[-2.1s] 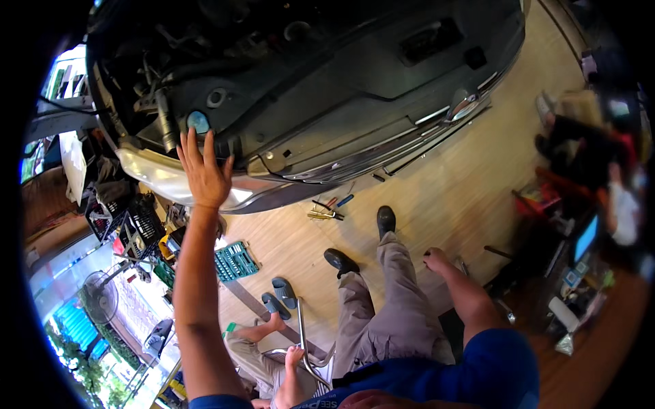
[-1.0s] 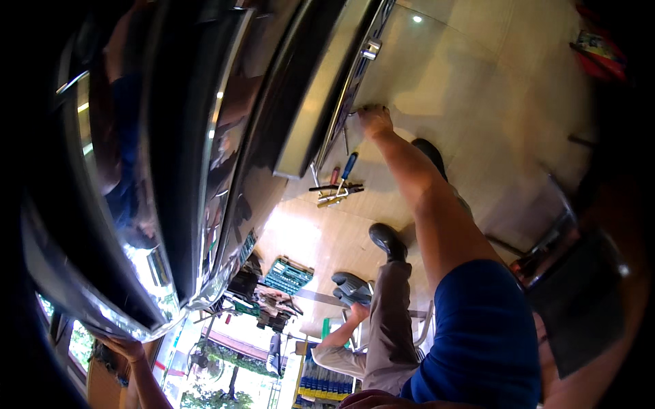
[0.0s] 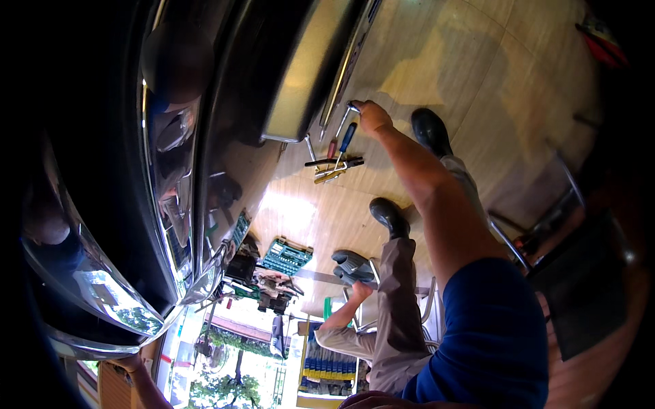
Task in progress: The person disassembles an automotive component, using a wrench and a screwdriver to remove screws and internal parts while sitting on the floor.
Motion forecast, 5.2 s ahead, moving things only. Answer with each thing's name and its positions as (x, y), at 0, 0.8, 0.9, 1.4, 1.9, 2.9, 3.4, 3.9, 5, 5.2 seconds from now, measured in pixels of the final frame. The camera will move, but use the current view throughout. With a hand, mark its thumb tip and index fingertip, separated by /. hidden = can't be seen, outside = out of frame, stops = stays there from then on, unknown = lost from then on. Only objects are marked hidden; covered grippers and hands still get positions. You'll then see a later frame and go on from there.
ratchet wrench with black handle: (355, 106) (399, 160) (407, 166) (456, 209) (67, 299) (55, 275) (49, 261) (40, 234) (225, 250) (171, 278)
left hand: (112, 339)/(96, 350) (99, 320)/(73, 307) (115, 328)/(89, 323) (117, 296)/(86, 285) (116, 296)/(85, 284) (104, 302)/(78, 289) (99, 311)/(74, 298) (373, 346)/(371, 335) (321, 365)/(323, 358) (319, 369)/(321, 363)
right hand: (361, 116)/(350, 105) (407, 158)/(408, 149) (413, 184)/(421, 176) (449, 223)/(471, 200) (82, 298)/(86, 277) (65, 261)/(72, 263) (58, 248)/(64, 249) (50, 227)/(63, 228) (243, 262)/(238, 237) (181, 281)/(178, 267)

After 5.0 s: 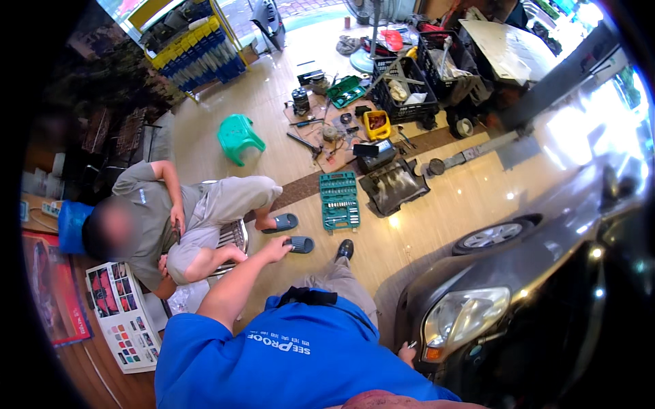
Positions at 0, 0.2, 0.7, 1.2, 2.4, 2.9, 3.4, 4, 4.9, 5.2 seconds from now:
ratchet wrench with black handle: (411, 346) (446, 291) (411, 276) (388, 188) (281, 72) (266, 59) hidden hidden hidden (227, 63)
left hand: (292, 246)/(290, 238) (282, 227)/(280, 221) (279, 226)/(276, 225) (258, 136)/(257, 137) (191, 113)/(194, 117) (194, 87)/(198, 92) (200, 55)/(205, 61) (192, 55)/(196, 61) (187, 51)/(188, 56) (186, 42)/(186, 49)
right hand: (404, 342)/(408, 345) (440, 287)/(441, 289) (406, 271)/(408, 280) (384, 185)/(383, 196) (278, 73)/(275, 77) (259, 61)/(258, 64) (248, 62)/(250, 65) (241, 48)/(243, 52) (234, 75)/(234, 79) (221, 62)/(218, 65)

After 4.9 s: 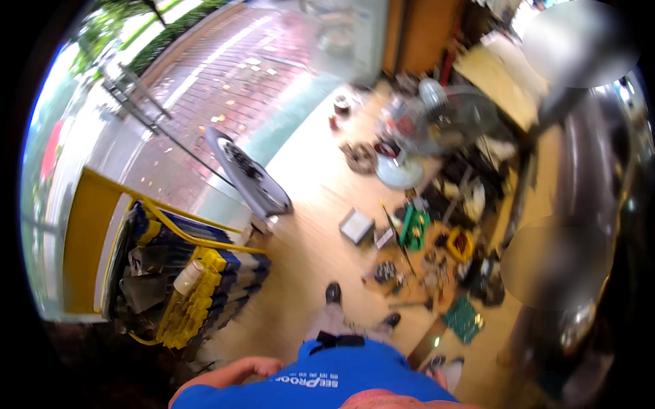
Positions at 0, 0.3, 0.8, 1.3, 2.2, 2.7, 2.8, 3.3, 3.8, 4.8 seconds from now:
ratchet wrench with black handle: hidden (437, 380) (404, 377) (400, 287) (393, 297) (362, 315) (369, 315) (377, 304) (392, 279) (389, 267)
left hand: (284, 384)/(289, 383) (288, 389)/(290, 388) (297, 349)/(299, 342) (375, 299)/(377, 291) (399, 278)/(401, 269) (404, 280)/(407, 269) (402, 281)/(405, 270) (362, 276)/(359, 268) (391, 272)/(388, 254) (388, 269)/(387, 256)
right hand: (426, 371)/(424, 371) (432, 386)/(430, 389) (404, 383)/(405, 388) (400, 289)/(401, 289) (392, 298)/(394, 299) (360, 317)/(363, 319) (364, 316)/(367, 317) (371, 306)/(373, 306) (390, 282)/(392, 282) (385, 269)/(386, 273)

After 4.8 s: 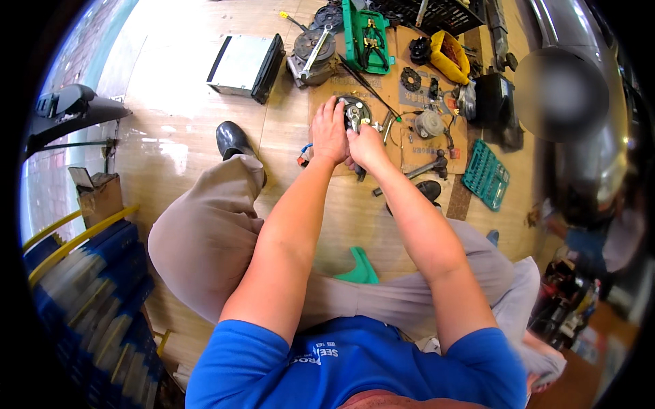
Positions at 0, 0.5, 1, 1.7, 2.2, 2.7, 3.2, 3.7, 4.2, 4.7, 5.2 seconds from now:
ratchet wrench with black handle: (355, 124) (365, 126) (356, 138) (354, 132) (359, 152) (364, 152) (372, 154) (383, 150) (388, 138) (388, 133) (382, 133)
dark metal bar: (362, 174) (362, 174) (362, 174) (362, 174) (362, 174) (391, 139) (355, 223) (326, 250) (363, 235) (432, 167) (401, 173)
left hand: (351, 131)/(340, 102) (361, 132)/(347, 97) (363, 131)/(359, 103) (366, 125)/(348, 95) (365, 120)/(366, 114) (365, 118)/(366, 113) (369, 123)/(368, 119) (373, 125)/(372, 122) (368, 120)/(367, 114) (365, 119)/(363, 111) (364, 127)/(366, 106)
right hand: (349, 131)/(352, 140) (362, 137)/(368, 140) (349, 159)/(357, 153) (351, 153)/(358, 146) (397, 174)/(401, 180) (371, 158)/(375, 163) (422, 250)/(417, 239) (384, 264)/(382, 256) (401, 251)/(402, 250) (444, 174)/(444, 172) (406, 194)/(408, 196)

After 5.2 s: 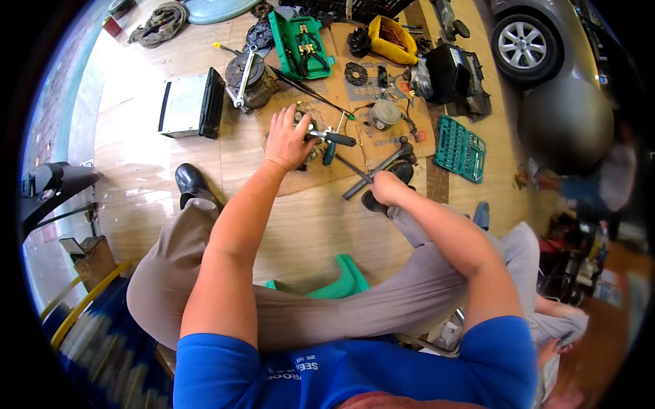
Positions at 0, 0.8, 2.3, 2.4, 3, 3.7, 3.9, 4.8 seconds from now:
ratchet wrench with black handle: (331, 137) (335, 134) (324, 130) (318, 134) (317, 140) (312, 143) stops
dark metal bar: (359, 172) (379, 148) (359, 148) stops
left hand: (310, 135)/(306, 114) (312, 135)/(307, 121) (321, 136)/(283, 117) (319, 136)/(282, 116) (314, 143)/(289, 117) (288, 124)/(280, 106) (285, 108)/(282, 100) (291, 130)/(280, 111)
right hand: (373, 191)/(377, 192) (396, 164)/(395, 163) (324, 143)/(325, 130) (319, 146)/(320, 132) (325, 159)/(318, 134) (318, 167)/(322, 143) (310, 168)/(315, 143) (314, 167)/(315, 157)

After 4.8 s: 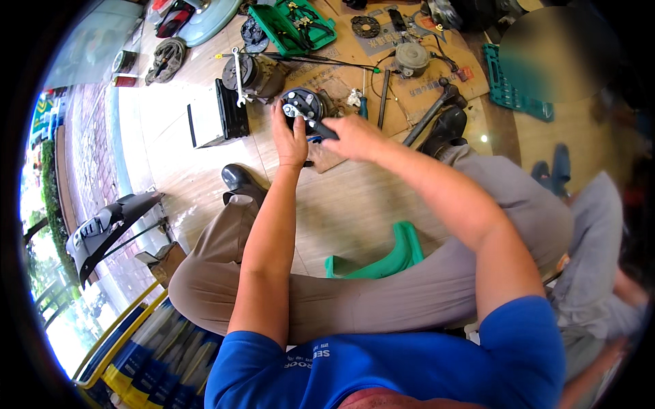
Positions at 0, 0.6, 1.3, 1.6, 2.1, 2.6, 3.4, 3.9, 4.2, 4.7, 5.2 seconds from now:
ratchet wrench with black handle: (312, 123) (305, 125) (303, 125) (302, 135) (305, 139) (293, 135) (285, 130) (310, 117) (318, 112) (323, 99) (332, 94)
AC compressor with black clutch pulley: (306, 108) (303, 111) (309, 109) (315, 113) (320, 113) (308, 113) (305, 110) (304, 110) (308, 112) (319, 115) (322, 113)
left hand: (294, 112)/(279, 98) (273, 99)/(284, 91) (281, 99)/(293, 90) (291, 100)/(296, 90) (311, 103)/(316, 87) (279, 106)/(285, 94) (285, 119)/(283, 97) (284, 112)/(288, 103) (286, 97)/(290, 92) (303, 96)/(299, 89) (312, 105)/(300, 94)
right hand: (323, 143)/(326, 132) (315, 149)/(314, 121) (313, 149)/(307, 119) (307, 160)/(309, 130) (295, 166)/(305, 140) (287, 159)/(302, 151) (280, 150)/(291, 153) (319, 120)/(321, 126) (321, 115)/(324, 120) (325, 96)/(339, 103) (386, 130)/(385, 127)

